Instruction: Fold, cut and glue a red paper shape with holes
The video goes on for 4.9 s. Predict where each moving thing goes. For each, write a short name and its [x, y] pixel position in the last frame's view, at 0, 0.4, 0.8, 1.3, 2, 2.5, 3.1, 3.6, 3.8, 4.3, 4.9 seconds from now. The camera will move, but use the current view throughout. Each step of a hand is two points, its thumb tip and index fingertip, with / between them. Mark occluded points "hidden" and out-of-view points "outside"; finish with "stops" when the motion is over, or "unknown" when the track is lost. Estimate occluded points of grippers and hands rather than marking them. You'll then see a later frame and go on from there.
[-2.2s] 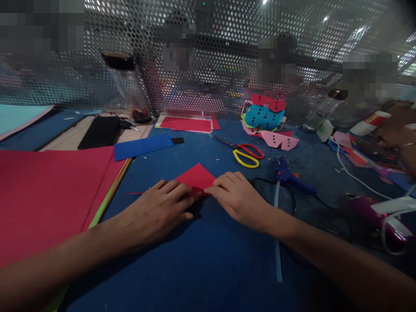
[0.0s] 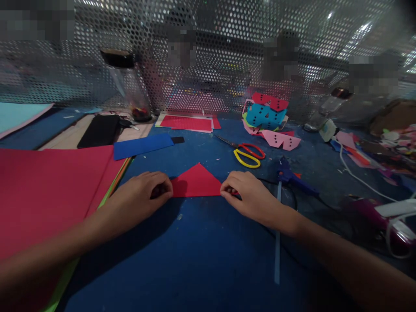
folded red paper triangle: [198, 182] [198, 182] [198, 183] [198, 183] [197, 182] [199, 183] [199, 182] [198, 182] [197, 183] [181, 176] [206, 200]
left hand: [170, 191]/[169, 194] [166, 190]/[165, 195] [165, 191]/[161, 194] [160, 194]/[153, 193] [149, 194]/[139, 193] [173, 191]/[169, 192] [160, 192]/[158, 191] [152, 193]/[158, 190] [157, 183]/[160, 177] [190, 192]/[192, 193] [193, 210]/[184, 218]
right hand: [225, 192]/[224, 194] [225, 192]/[224, 194] [225, 192]/[224, 194] [226, 192]/[224, 195] [225, 191]/[225, 195] [225, 191]/[225, 194] [242, 191]/[230, 192] [232, 187]/[231, 190] [228, 187]/[231, 189] [215, 198]/[218, 201] [237, 173]/[226, 184]

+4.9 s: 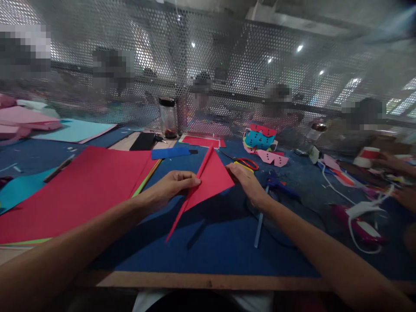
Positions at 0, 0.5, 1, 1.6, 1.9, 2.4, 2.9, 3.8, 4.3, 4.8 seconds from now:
folded red paper triangle: [211, 179] [218, 197] [211, 182] [208, 183] [208, 182] [211, 188] [206, 195] stops
blue hot glue gun: [274, 181] [274, 181] [275, 181] [275, 182] [275, 182] [268, 165] [223, 185] [216, 189] stops
left hand: [203, 182]/[196, 189] [206, 191]/[204, 197] [193, 180]/[192, 179] [191, 179]/[187, 178] [191, 180]/[187, 178] [191, 182]/[191, 181] [191, 183]/[192, 183] [190, 186]/[193, 186] stops
right hand: [230, 164]/[225, 175] [224, 172]/[225, 178] [259, 165]/[260, 162] [281, 187]/[281, 179] [281, 188]/[281, 179] [259, 172]/[259, 170] [218, 195]/[221, 190] [213, 198]/[224, 198] stops

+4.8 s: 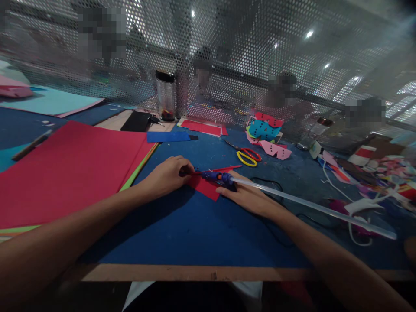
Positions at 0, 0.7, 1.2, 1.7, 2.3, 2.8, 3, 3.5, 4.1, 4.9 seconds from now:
blue hot glue gun: [221, 179] [227, 177] [232, 176] [236, 175] [239, 173] [250, 164] [256, 158] [278, 171] [278, 175] [278, 175]
right hand: [218, 188]/[227, 189] [224, 186]/[225, 183] [228, 186]/[227, 180] [233, 185]/[232, 181] [237, 183]/[235, 178] [243, 175]/[240, 176] [247, 167]/[246, 169] [274, 175]/[282, 172] [229, 168]/[227, 168] [225, 171]/[223, 171]

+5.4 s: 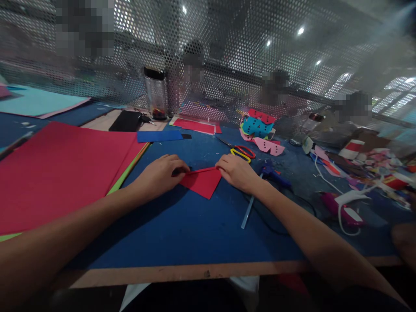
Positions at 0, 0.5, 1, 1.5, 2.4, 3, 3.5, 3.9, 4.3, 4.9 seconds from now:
left hand: [185, 172]/[189, 172] [183, 171]/[189, 174] [187, 169]/[194, 175] [187, 171]/[195, 174] [188, 173]/[194, 176] [188, 173]/[195, 177] [186, 174]/[193, 178] [186, 174]/[194, 178] [188, 173]/[195, 177] [188, 168]/[203, 171]
right hand: [219, 168]/[217, 169] [220, 168]/[216, 170] [219, 168]/[216, 169] [220, 168]/[216, 170] [221, 168]/[212, 167] [217, 166]/[212, 166] [202, 167]/[205, 167] [210, 164]/[208, 165] [216, 162]/[214, 163] [216, 162]/[214, 163]

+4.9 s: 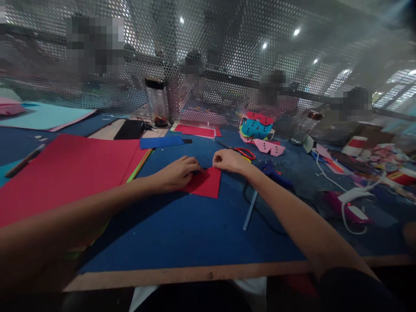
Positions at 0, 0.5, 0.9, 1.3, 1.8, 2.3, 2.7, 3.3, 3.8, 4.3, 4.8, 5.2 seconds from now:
folded red paper triangle: [207, 183] [207, 183] [206, 183] [205, 183] [205, 184] [205, 183] [205, 183] [206, 182] [206, 182] [205, 181] [201, 184] [197, 182]
left hand: [190, 172]/[204, 174] [190, 174]/[201, 177] [186, 177]/[195, 180] [178, 182]/[185, 184] [172, 186]/[180, 189] [166, 189]/[178, 189] [165, 191]/[177, 191] [165, 191]/[176, 191] [168, 186]/[174, 187] [186, 174]/[187, 176] [185, 171]/[187, 175] [181, 171]/[181, 175]
right hand: [217, 165]/[215, 166] [216, 164]/[215, 165] [216, 164]/[215, 165] [217, 165]/[215, 166] [217, 165]/[216, 166] [219, 164]/[215, 165] [222, 164]/[215, 164] [226, 162]/[219, 162] [220, 162]/[217, 163] [218, 162]/[219, 161] [225, 169]/[226, 171] [219, 173]/[217, 169]

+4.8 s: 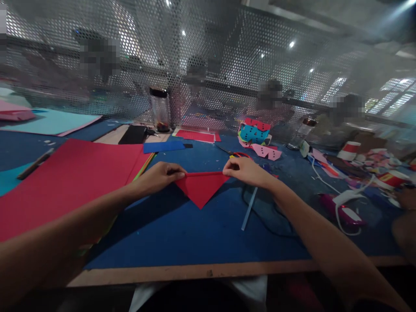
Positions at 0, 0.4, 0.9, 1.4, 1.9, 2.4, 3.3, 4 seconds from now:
left hand: [186, 174]/[187, 178] [183, 174]/[182, 178] [185, 175]/[185, 178] [185, 179]/[187, 182] [187, 180]/[189, 183] [186, 183]/[191, 185] [188, 203]/[203, 202] [189, 203]/[201, 201]
right hand: [224, 172]/[224, 174] [218, 176]/[216, 172] [209, 197]/[206, 194] [203, 201]/[207, 199] [203, 196]/[209, 197] [203, 194]/[209, 196] [205, 195]/[208, 192] [204, 197]/[206, 195]

